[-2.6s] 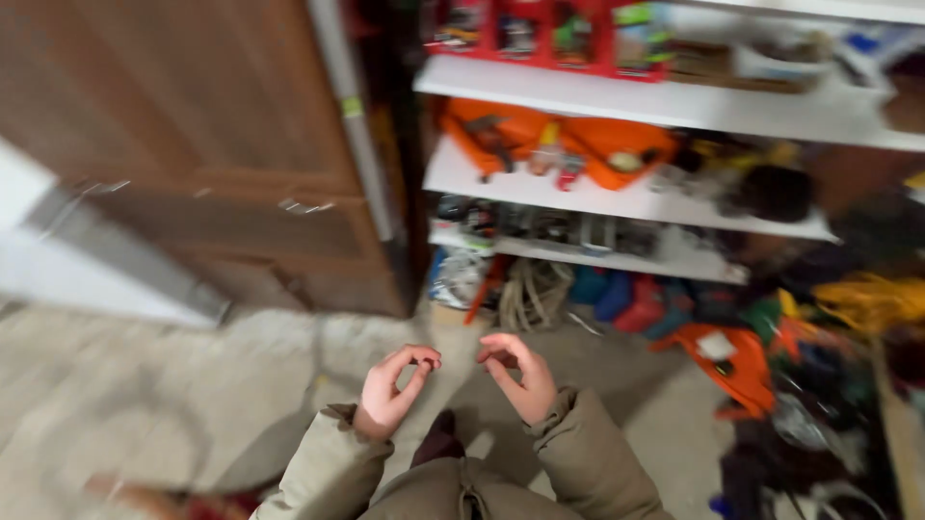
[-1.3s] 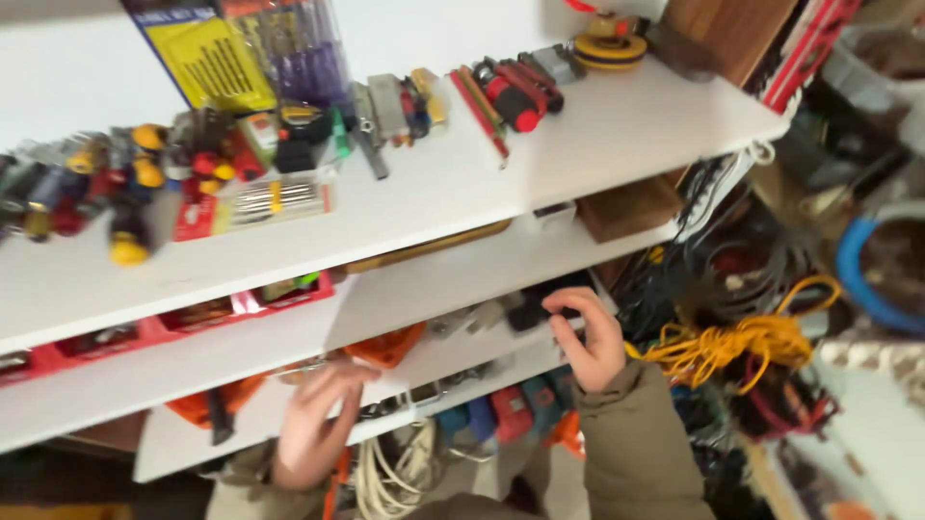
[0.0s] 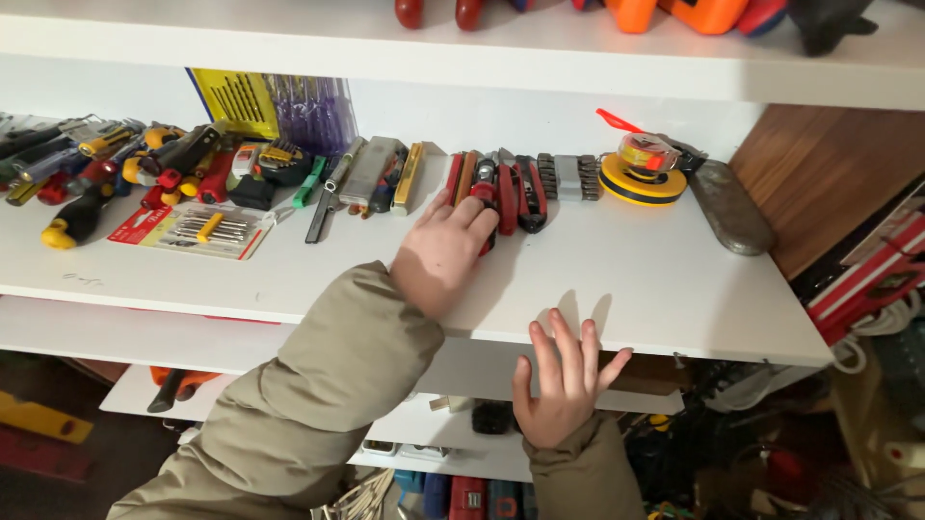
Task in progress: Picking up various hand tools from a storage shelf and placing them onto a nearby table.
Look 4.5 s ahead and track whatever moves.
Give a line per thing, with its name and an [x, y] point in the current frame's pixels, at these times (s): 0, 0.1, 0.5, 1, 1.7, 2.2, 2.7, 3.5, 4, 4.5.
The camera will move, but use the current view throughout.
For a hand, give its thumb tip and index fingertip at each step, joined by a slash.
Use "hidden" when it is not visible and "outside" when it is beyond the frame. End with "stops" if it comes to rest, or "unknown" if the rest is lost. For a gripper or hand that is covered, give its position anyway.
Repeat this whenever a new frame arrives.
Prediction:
red and black ratchet screwdriver: [484, 195] [482, 207] [479, 229] [471, 217] outside outside outside hidden hidden hidden
left hand: [473, 242]/[489, 227] [472, 251]/[487, 229] [498, 286]/[473, 247] [464, 265]/[459, 230] outside outside unknown
right hand: [522, 360]/[530, 329] [523, 359]/[529, 330] [519, 361]/[529, 333] [524, 392]/[554, 375] outside outside outside unknown

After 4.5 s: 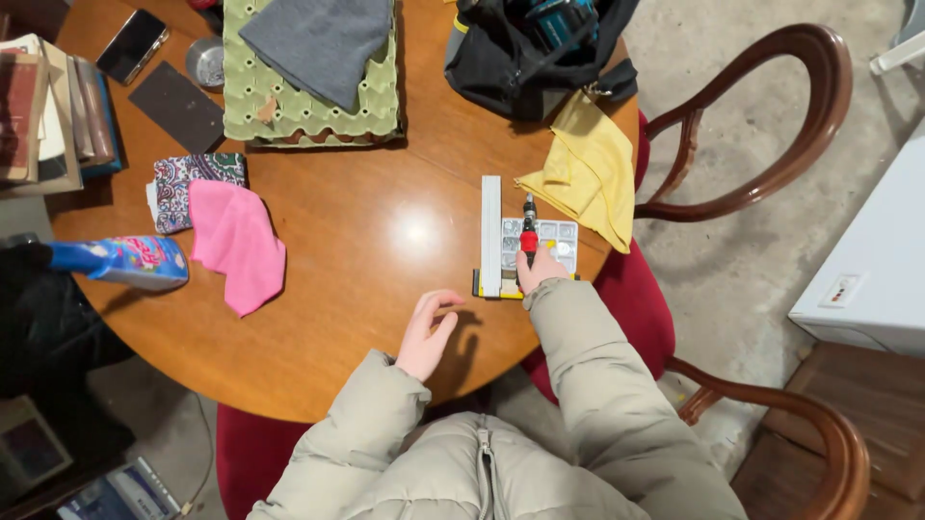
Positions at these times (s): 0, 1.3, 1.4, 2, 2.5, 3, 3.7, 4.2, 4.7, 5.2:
red and black ratchet screwdriver: [529, 241] [499, 227] stops
left hand: [454, 316]/[461, 304] [645, 396]/[662, 396] [701, 462]/[722, 465] outside outside outside outside unknown
right hand: [513, 254]/[531, 265] [756, 463]/[763, 446] outside outside outside outside outside outside outside outside

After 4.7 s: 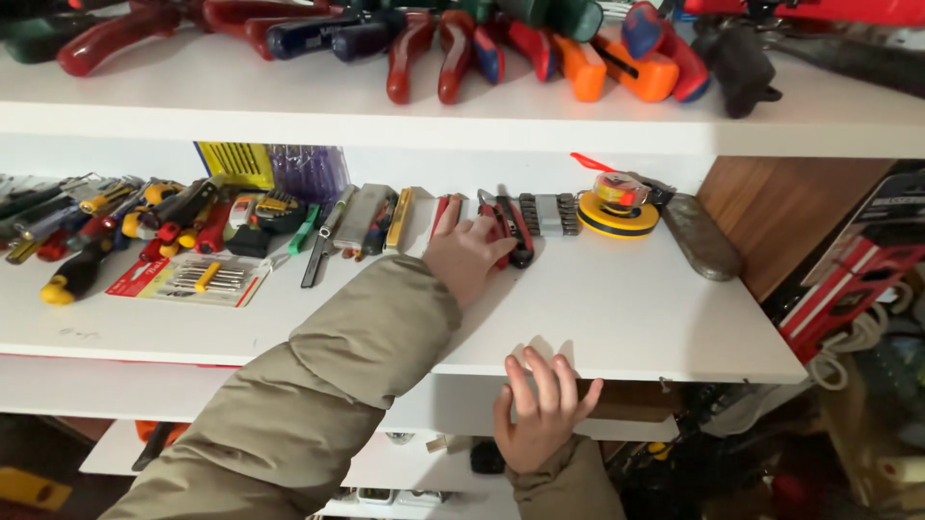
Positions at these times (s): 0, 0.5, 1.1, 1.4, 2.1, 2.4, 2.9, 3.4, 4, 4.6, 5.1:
red cable knife with hooked metal tip: [490, 221] [490, 221] [400, 275] outside outside hidden hidden hidden hidden hidden hidden
left hand: [494, 259]/[515, 240] [475, 263]/[491, 262] [361, 323]/[375, 304] outside outside unknown
right hand: [512, 383]/[509, 363] [516, 388]/[507, 373] [443, 457]/[470, 430] outside outside unknown

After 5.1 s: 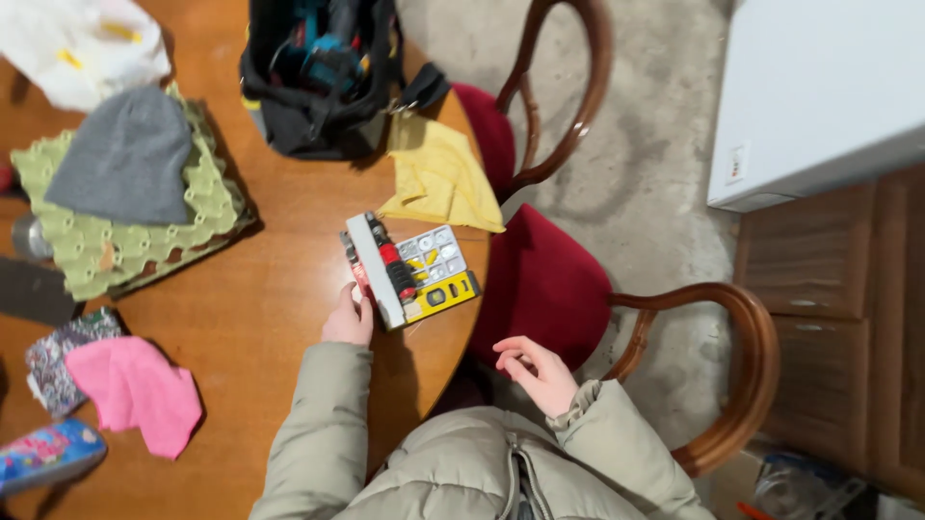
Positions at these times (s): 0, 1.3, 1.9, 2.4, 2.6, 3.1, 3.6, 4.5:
left hand: [366, 300]/[355, 286] outside outside outside unknown
right hand: [510, 361]/[497, 350] outside outside outside outside outside outside outside

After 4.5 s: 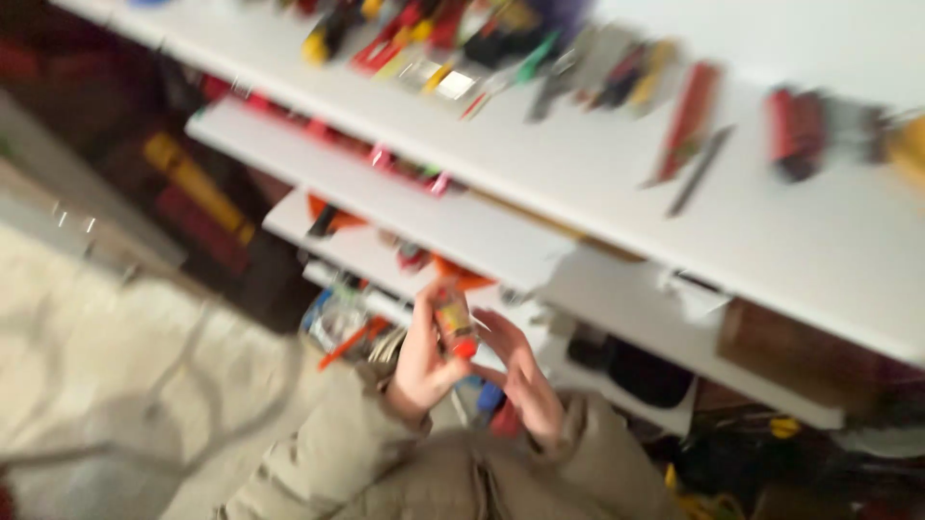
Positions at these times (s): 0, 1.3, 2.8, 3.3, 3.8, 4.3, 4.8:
small clear tape measure with orange strap: [455, 322] outside outside outside outside outside outside
left hand: [469, 360]/[450, 282] outside outside outside outside outside outside
right hand: [516, 368]/[491, 316] outside outside outside outside outside outside

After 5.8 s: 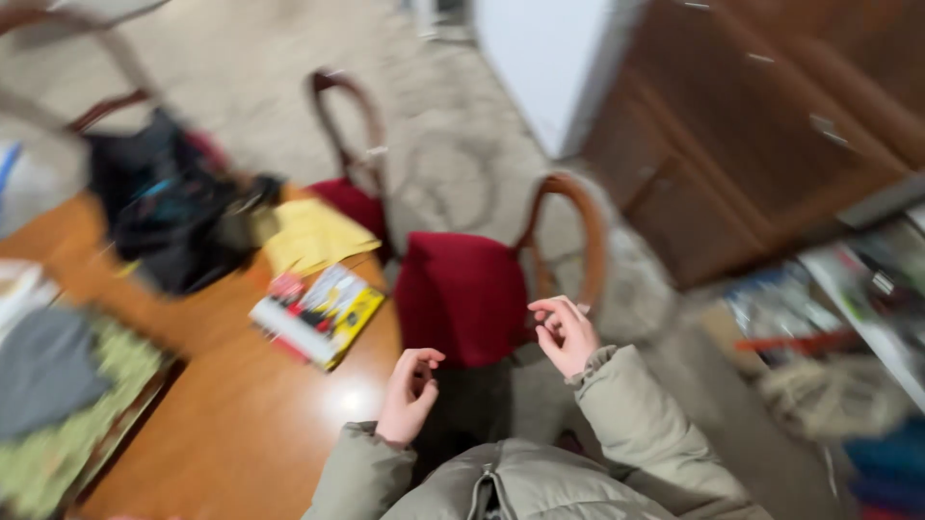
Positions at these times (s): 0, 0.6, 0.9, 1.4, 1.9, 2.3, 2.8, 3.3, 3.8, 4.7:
left hand: [430, 383]/[442, 360] [802, 427]/[820, 412] outside outside outside outside outside unknown
right hand: [545, 327]/[531, 311] outside outside outside outside outside outside outside outside outside

